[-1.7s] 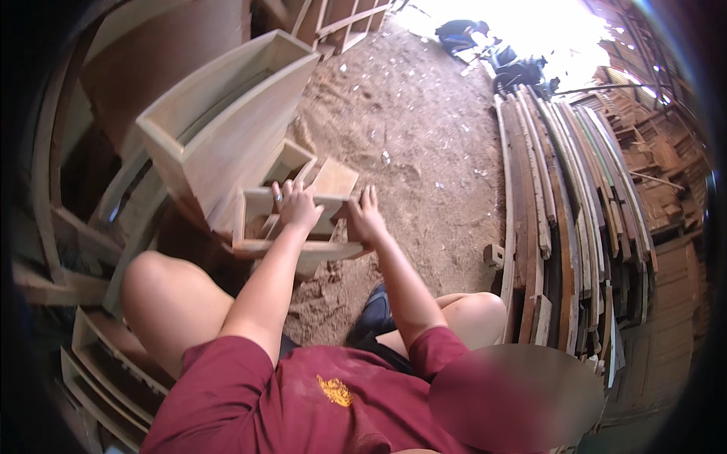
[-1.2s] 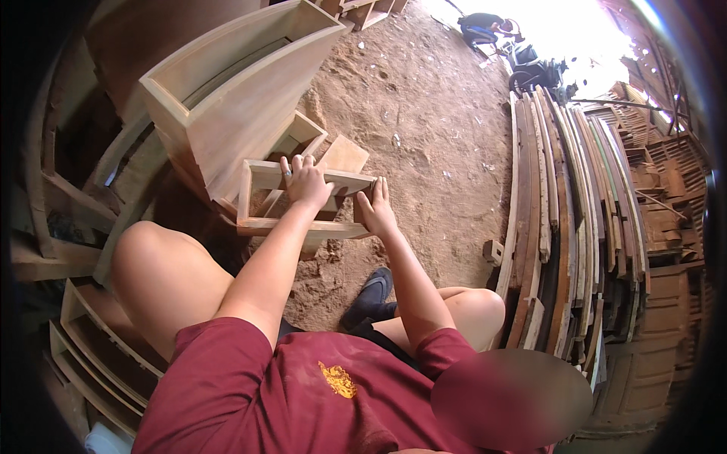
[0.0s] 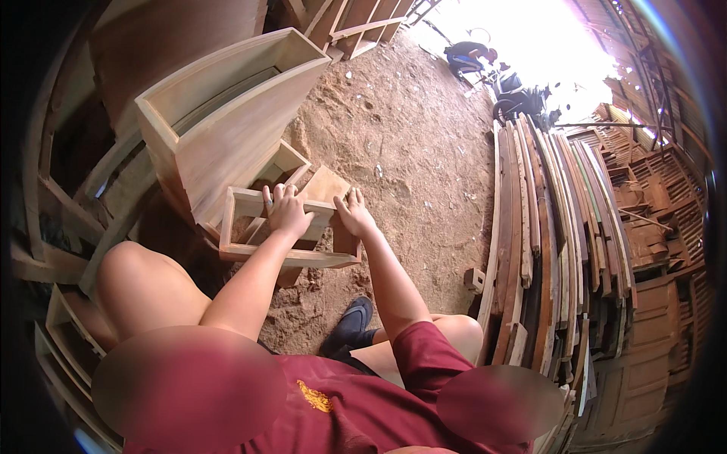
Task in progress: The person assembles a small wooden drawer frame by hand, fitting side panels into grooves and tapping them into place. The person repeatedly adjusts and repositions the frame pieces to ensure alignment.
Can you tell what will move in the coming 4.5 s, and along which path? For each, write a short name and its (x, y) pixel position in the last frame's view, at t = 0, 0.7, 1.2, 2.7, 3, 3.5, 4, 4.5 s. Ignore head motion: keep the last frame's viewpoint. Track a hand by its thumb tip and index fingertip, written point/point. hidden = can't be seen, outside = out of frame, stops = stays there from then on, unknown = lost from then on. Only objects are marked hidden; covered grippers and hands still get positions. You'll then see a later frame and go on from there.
small piece of sandpaper: (346, 199) (344, 200) (343, 197) (352, 198) (361, 202) (354, 209) (352, 223) (347, 230)
right hand: (334, 203)/(358, 189) (327, 212)/(352, 193) (327, 208)/(352, 190) (353, 201)/(354, 199) (359, 200)/(361, 204) (349, 208)/(353, 210) (348, 203)/(348, 213) (347, 209)/(347, 215)

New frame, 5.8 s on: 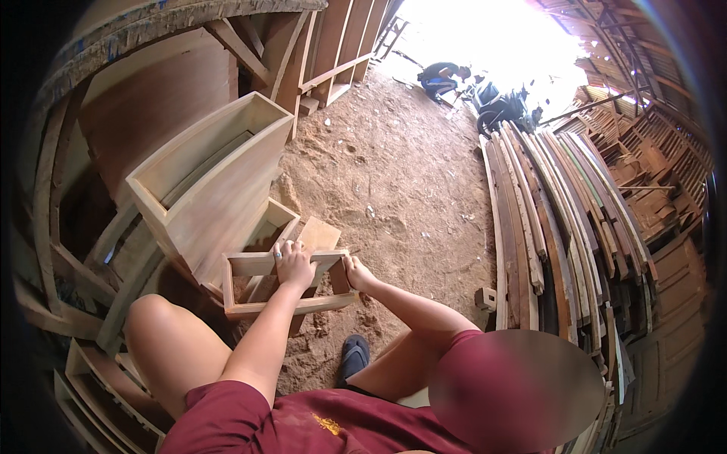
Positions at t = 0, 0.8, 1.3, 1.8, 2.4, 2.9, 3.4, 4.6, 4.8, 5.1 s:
small wooden drawer frame: (287, 283) (291, 282) (292, 280) (291, 281) (300, 273) (292, 279) stops
right hand: (349, 256)/(350, 260) (343, 237)/(344, 243) (345, 237)/(349, 243) (353, 244)/(352, 243) (354, 232)/(353, 240) (354, 250)/(353, 246) (352, 243)/(352, 250) (352, 242)/(349, 249) (354, 251)/(353, 255) (349, 257)/(353, 257)

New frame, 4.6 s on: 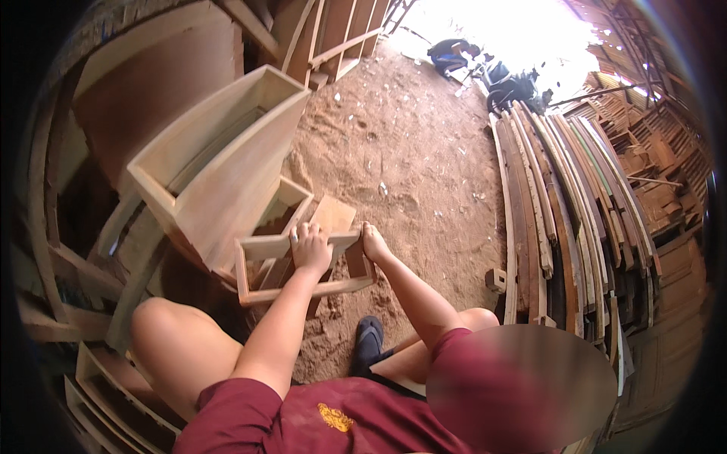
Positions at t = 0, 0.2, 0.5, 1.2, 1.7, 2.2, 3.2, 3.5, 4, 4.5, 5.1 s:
small wooden drawer frame: (304, 266) (302, 267) (306, 267) (319, 275) (320, 274) (322, 272) (309, 269) stops
small piece of sandpaper: hidden hidden hidden (354, 261) (355, 277) (374, 238) (363, 254) (366, 239) (362, 225) (374, 218) (380, 220)
left hand: (333, 243)/(329, 232) (332, 244)/(328, 234) (331, 245)/(327, 235) (363, 249)/(358, 222) (298, 278)/(295, 244) (290, 290)/(281, 274) (288, 326)/(283, 307) (288, 327)/(290, 303) (287, 329)/(288, 303) (285, 325)/(286, 302) (277, 307)/(279, 292)
right hand: (368, 222)/(364, 229) (370, 231)/(367, 235) (365, 238)/(368, 237) (365, 270)/(346, 258) (366, 285)/(358, 276) (378, 249)/(374, 244) (364, 248)/(374, 244) (364, 237)/(374, 237) (368, 223)/(373, 227) (372, 218)/(378, 220) (376, 215)/(379, 220)

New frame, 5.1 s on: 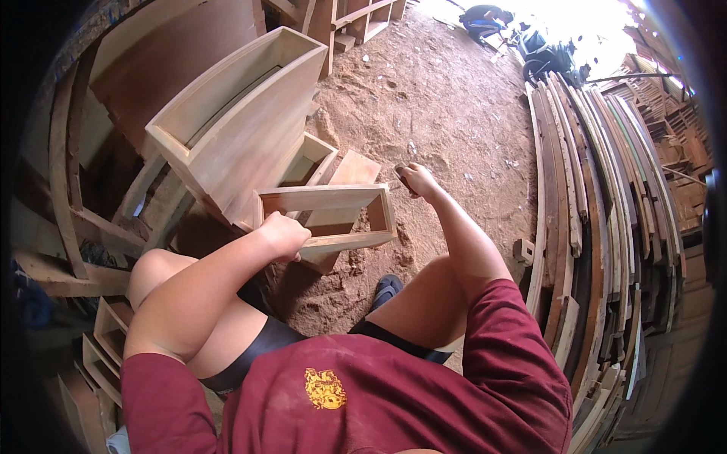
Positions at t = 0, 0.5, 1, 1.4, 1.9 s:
left hand: (292, 258)/(295, 243) (295, 255)/(310, 242) stops
right hand: (398, 170)/(402, 176) (388, 187)/(393, 187) (380, 189)/(386, 194) (378, 186)/(380, 191) (384, 182)/(386, 188)

